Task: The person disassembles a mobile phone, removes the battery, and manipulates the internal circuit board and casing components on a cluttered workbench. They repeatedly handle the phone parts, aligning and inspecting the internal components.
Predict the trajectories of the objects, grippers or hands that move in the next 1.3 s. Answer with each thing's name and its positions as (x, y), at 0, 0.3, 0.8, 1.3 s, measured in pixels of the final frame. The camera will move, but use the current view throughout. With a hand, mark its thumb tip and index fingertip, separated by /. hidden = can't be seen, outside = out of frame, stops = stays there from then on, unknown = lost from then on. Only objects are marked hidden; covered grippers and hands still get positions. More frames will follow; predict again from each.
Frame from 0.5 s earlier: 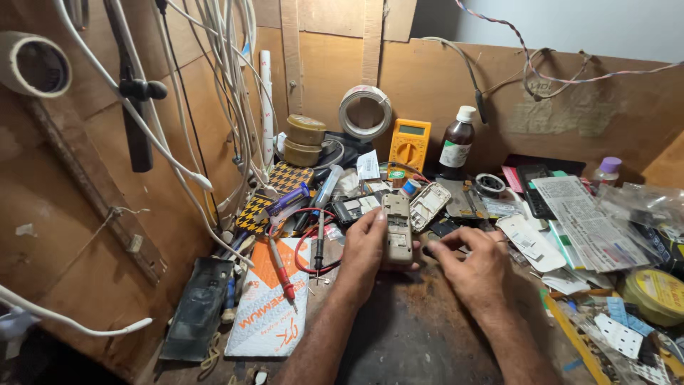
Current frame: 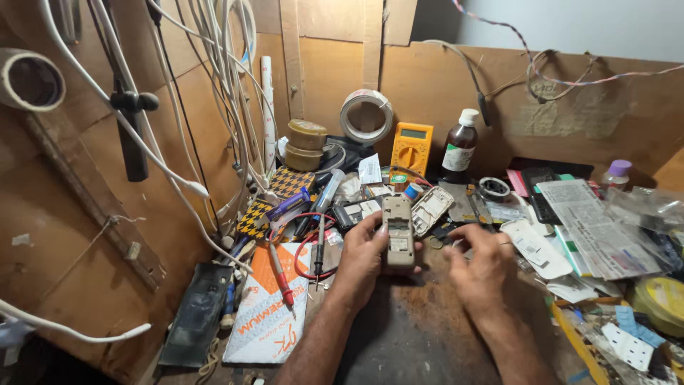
small metallic phone component: (457, 247) (466, 247) (473, 263) (468, 261)
left hand: (387, 221)/(401, 213) (392, 225)/(402, 215) (398, 244)/(391, 222) (390, 240)/(379, 243)
right hand: (445, 247)/(453, 236) (469, 244)/(477, 240) (456, 254)/(463, 250) (450, 248)/(456, 249)

